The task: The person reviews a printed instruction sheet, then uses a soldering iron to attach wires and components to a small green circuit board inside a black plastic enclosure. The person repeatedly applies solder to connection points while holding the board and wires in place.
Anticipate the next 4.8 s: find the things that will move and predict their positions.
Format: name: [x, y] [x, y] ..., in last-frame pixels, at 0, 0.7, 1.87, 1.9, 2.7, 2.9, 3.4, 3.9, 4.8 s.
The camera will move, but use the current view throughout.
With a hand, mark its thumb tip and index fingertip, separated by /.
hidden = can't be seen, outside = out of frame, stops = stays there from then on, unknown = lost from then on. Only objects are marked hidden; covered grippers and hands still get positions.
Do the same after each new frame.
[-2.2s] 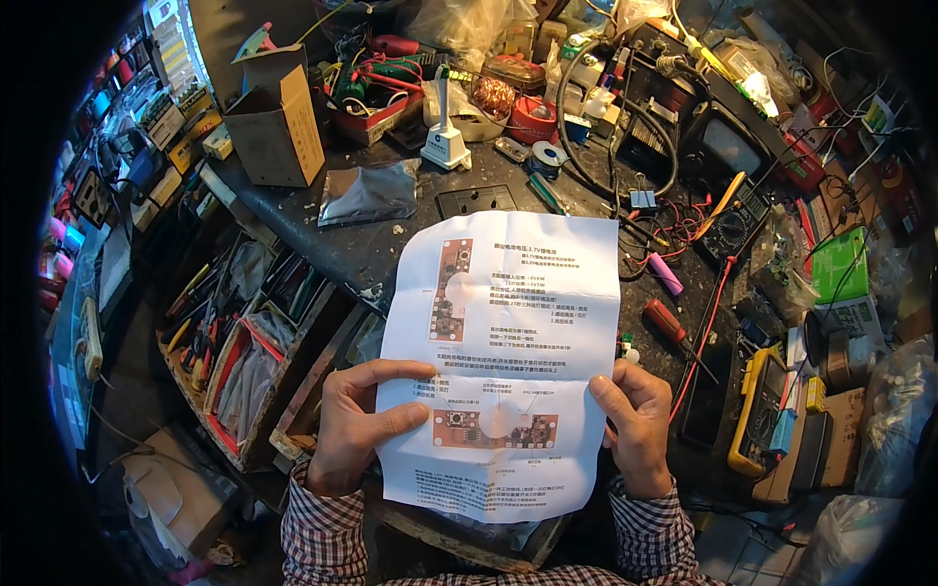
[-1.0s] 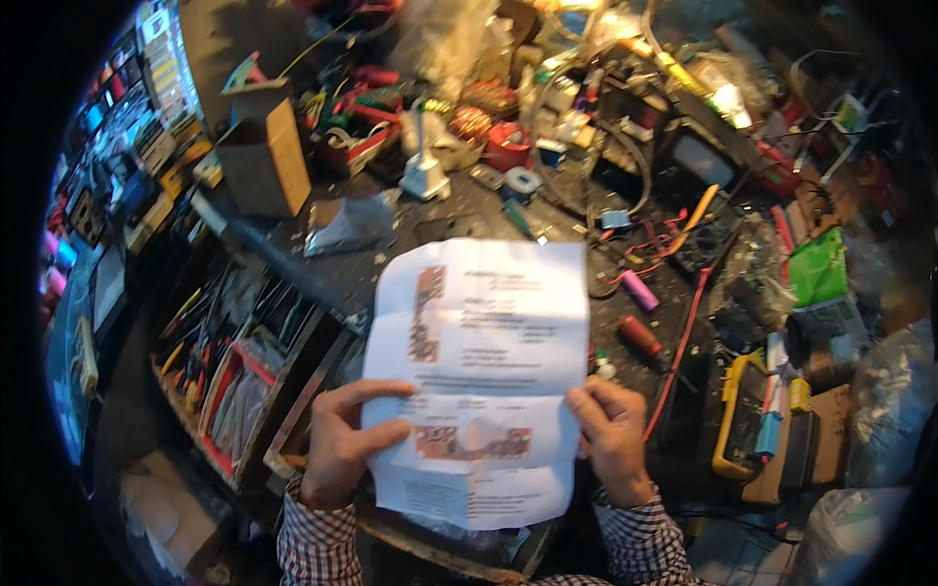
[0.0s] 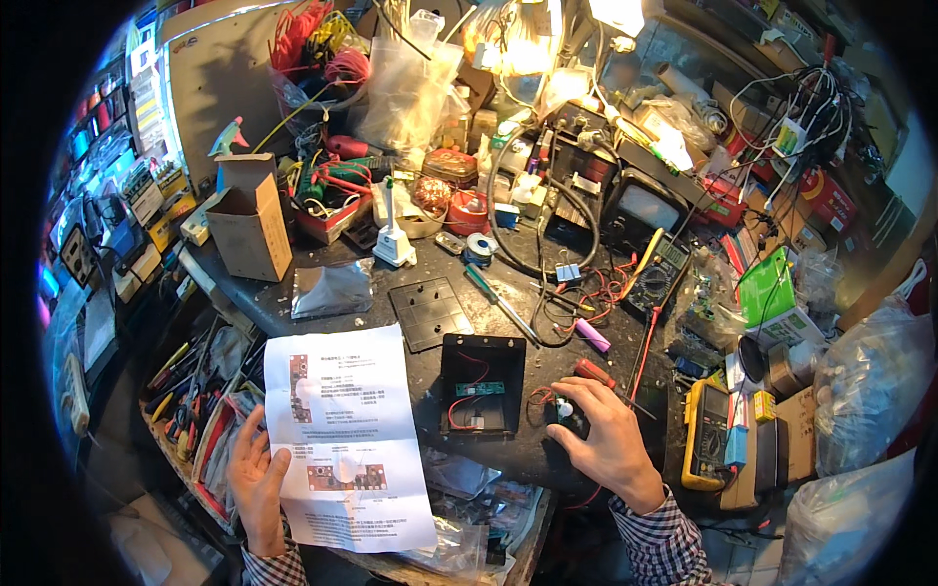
printed instruction sheet: [346, 438] [294, 410] [248, 424] stops
small green circuit board with white dome: [564, 410] [576, 413] [515, 458] [514, 460] [517, 481] [519, 486] [516, 496] [568, 458] [550, 422]
red and black lead with white connector: [538, 404] [553, 423] [508, 464] [507, 465] hidden hidden hidden [439, 465] hidden
left hand: [289, 452]/[261, 409] [239, 446]/[229, 430] [503, 470]/[495, 440] [502, 471]/[495, 440] [504, 488]/[498, 480] [505, 493]/[498, 484] [498, 504]/[493, 497] [440, 469]/[430, 460] [438, 301]/[434, 291]
right hand: [555, 429]/[561, 389] [574, 425]/[578, 401] [516, 479]/[523, 449] [515, 482]/[522, 451] [518, 482]/[517, 473] [514, 492]/[515, 484] [513, 505]/[515, 496] [568, 456]/[567, 449] [551, 411]/[555, 408]

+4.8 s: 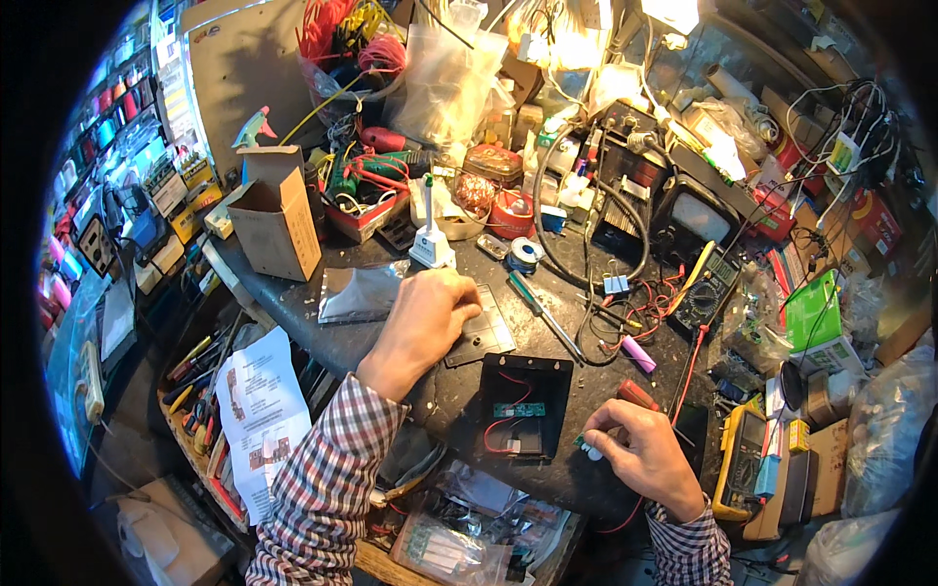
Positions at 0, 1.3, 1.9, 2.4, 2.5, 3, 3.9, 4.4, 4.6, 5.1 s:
soldering iron with black handle: hidden [671, 150] [698, 294] [664, 399] [658, 414] [620, 426] [609, 440] [606, 439] [604, 438] [593, 442]
single red wire: [488, 431] [488, 431] [496, 422] [500, 416] [501, 419] [501, 418] hidden hidden hidden hidden
left hand: [478, 311]/[474, 300] [488, 415]/[464, 387] [506, 451]/[494, 435] [507, 435]/[498, 425] [492, 431]/[490, 418] [487, 432]/[484, 412] [519, 429]/[520, 415] stops
right hand: [591, 436]/[595, 432] [655, 134]/[655, 138] [746, 312]/[730, 293] [689, 402]/[695, 384] [685, 409]/[688, 398] [620, 429]/[629, 414] [593, 446]/[611, 426] [591, 446]/[607, 427] [588, 447]/[604, 426] [588, 449]/[594, 428]

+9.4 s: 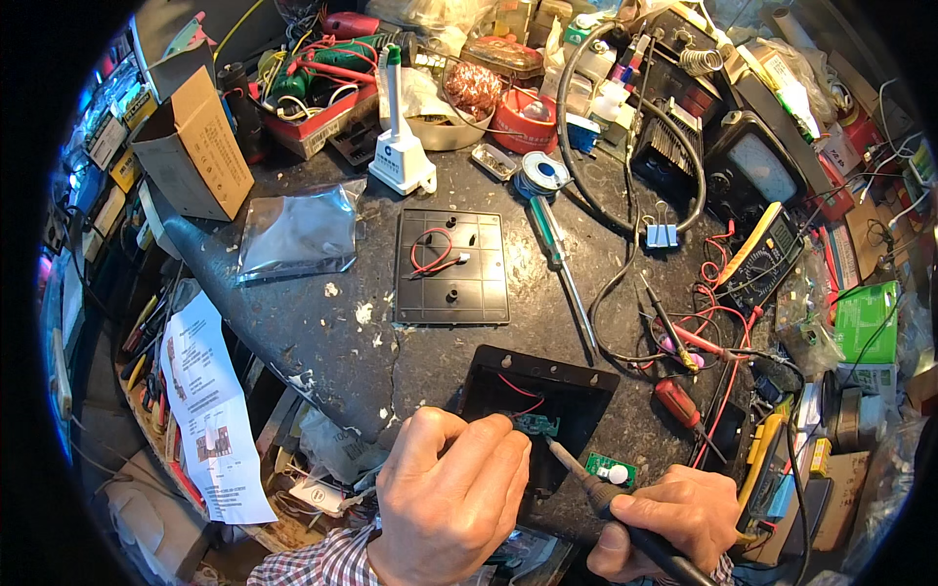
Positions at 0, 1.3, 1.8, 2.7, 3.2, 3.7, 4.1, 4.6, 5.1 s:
soldering iron with black handle: [619, 510] [593, 519] [594, 520] [596, 519] [594, 520] [592, 519] [621, 533] [657, 520] [614, 517]
single red wire: hidden hidden hidden hidden hidden hidden hidden [470, 445] [503, 426]
right hand: [611, 513]/[626, 500] [587, 538]/[605, 525] [589, 532]/[608, 522] [590, 534]/[609, 523] [591, 533]/[605, 522] [586, 531]/[603, 521] [606, 553]/[635, 541] [637, 548]/[680, 521] [602, 534]/[624, 510]

